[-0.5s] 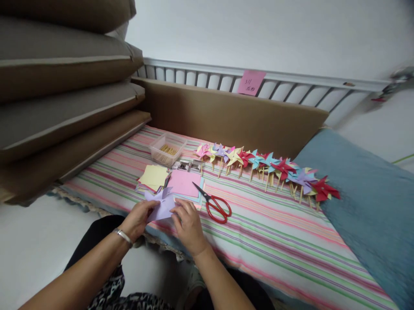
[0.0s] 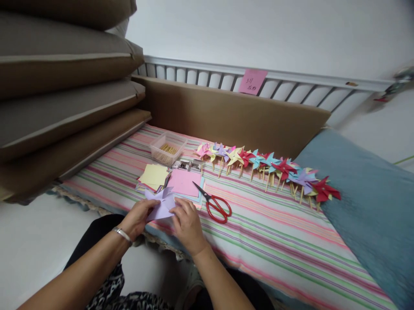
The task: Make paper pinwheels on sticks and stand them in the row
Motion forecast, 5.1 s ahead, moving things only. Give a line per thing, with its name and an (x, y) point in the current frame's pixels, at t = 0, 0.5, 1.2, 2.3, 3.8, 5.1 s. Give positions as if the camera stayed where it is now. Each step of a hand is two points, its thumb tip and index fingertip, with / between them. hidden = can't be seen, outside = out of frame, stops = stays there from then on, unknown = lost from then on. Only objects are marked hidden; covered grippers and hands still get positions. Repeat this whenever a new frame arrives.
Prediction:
purple paper pinwheel: (162, 205) (164, 208) (169, 212) (174, 226) (159, 204) (159, 208)
left hand: (163, 202)/(162, 202) (166, 208)/(163, 208) (174, 214)/(172, 214) (175, 226)/(175, 226) (163, 202)/(161, 201) (162, 207)/(161, 204)
right hand: (176, 215)/(168, 212) (173, 214)/(169, 217) (176, 214)/(175, 217) (178, 223)/(171, 207) (180, 220)/(172, 202) (171, 222)/(166, 221)

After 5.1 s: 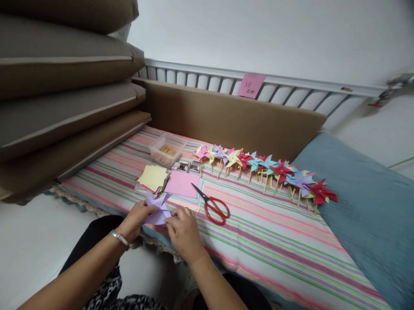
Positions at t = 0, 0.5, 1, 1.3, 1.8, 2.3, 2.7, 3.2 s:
purple paper pinwheel: (158, 209) (165, 214) (167, 216) (166, 215) (167, 216) (166, 211) (171, 212) (173, 200)
left hand: (160, 208)/(160, 205) (165, 214)/(166, 212) (169, 217)/(170, 215) (170, 218)/(172, 216) (171, 220)/(172, 219) (167, 213)/(168, 212) (173, 213)/(173, 210) (177, 201)/(174, 202)
right hand: (169, 223)/(165, 222) (170, 220)/(168, 221) (171, 219)/(171, 222) (172, 218)/(171, 222) (174, 218)/(173, 221) (182, 210)/(183, 206) (172, 215)/(170, 212) (177, 205)/(178, 204)

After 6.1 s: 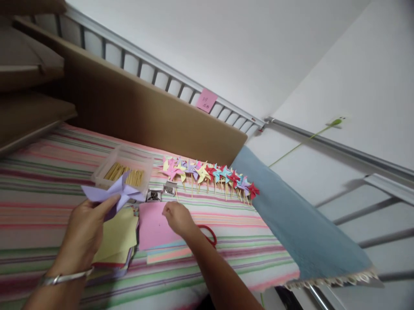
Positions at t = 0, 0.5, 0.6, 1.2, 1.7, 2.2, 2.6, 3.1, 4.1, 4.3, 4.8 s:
purple paper pinwheel: hidden (129, 197) (132, 195) (133, 196) (141, 203) (160, 211) (164, 216) (163, 215) (165, 218) (167, 218) (168, 218)
right hand: (167, 208)/(165, 211) (167, 229)/(164, 234) (168, 228)/(163, 231) (165, 232)/(159, 230) (168, 223)/(162, 225) (171, 219)/(169, 220) (170, 219)/(167, 219) (168, 220)/(167, 221) (169, 219)/(171, 221) (170, 218)/(172, 221) (172, 219)/(174, 221)

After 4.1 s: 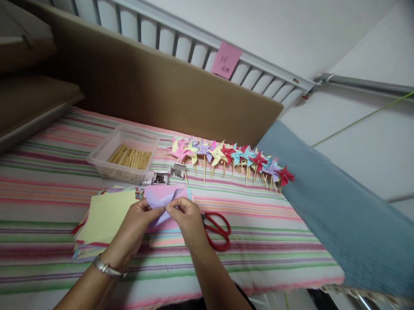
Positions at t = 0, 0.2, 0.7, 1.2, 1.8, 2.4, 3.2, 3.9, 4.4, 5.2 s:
purple paper pinwheel: (162, 206) (164, 207) (165, 207) (165, 209) (165, 205) (163, 204) (165, 206) (163, 204) (167, 207) (56, 166)
left hand: (168, 206)/(168, 202) (169, 206)/(169, 204) (171, 207)/(170, 206) (170, 208)/(170, 206) (169, 206)/(168, 201) (168, 206)/(169, 197) (169, 206)/(168, 200) (160, 207)/(163, 208) (163, 210)/(170, 210) (69, 171)/(57, 168)
right hand: (167, 207)/(169, 209) (168, 207)/(170, 209) (170, 207)/(172, 210) (170, 208)/(172, 210) (171, 207)/(172, 202) (170, 208)/(176, 186) (169, 207)/(184, 182) (171, 202)/(170, 198) (169, 204)/(169, 196) (144, 160)/(138, 160)

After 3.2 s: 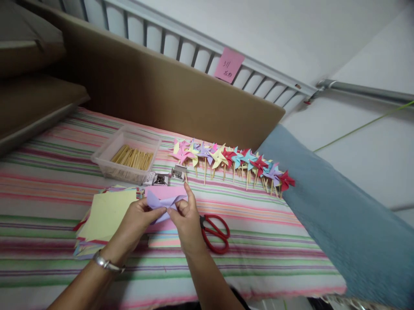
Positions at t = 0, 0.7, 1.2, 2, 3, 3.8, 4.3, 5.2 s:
purple paper pinwheel: (165, 206) (163, 204) (167, 207) (62, 164) (83, 175) (180, 217) (172, 214) (170, 211)
wooden stick: hidden hidden hidden hidden (121, 155) (187, 201) (178, 205) (180, 205)
left hand: (169, 207)/(168, 201) (160, 207)/(164, 208) (163, 211)/(169, 210) (74, 169)/(64, 166) (89, 175)/(93, 174) (176, 216)/(181, 218) (168, 208)/(177, 208) (170, 207)/(172, 208)
right hand: (169, 208)/(185, 183) (171, 202)/(171, 198) (169, 205)/(170, 196) (146, 160)/(141, 160) (132, 145)/(129, 147) (187, 203)/(184, 202) (177, 206)/(177, 206) (175, 205)/(177, 207)

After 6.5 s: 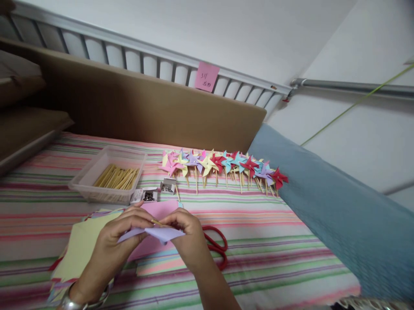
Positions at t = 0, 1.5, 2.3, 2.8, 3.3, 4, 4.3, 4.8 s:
right hand: (159, 228)/(158, 227) (162, 226)/(155, 225) (163, 226)/(156, 236) (164, 226)/(157, 236) (164, 228)/(156, 230) (162, 229)/(150, 221) stops

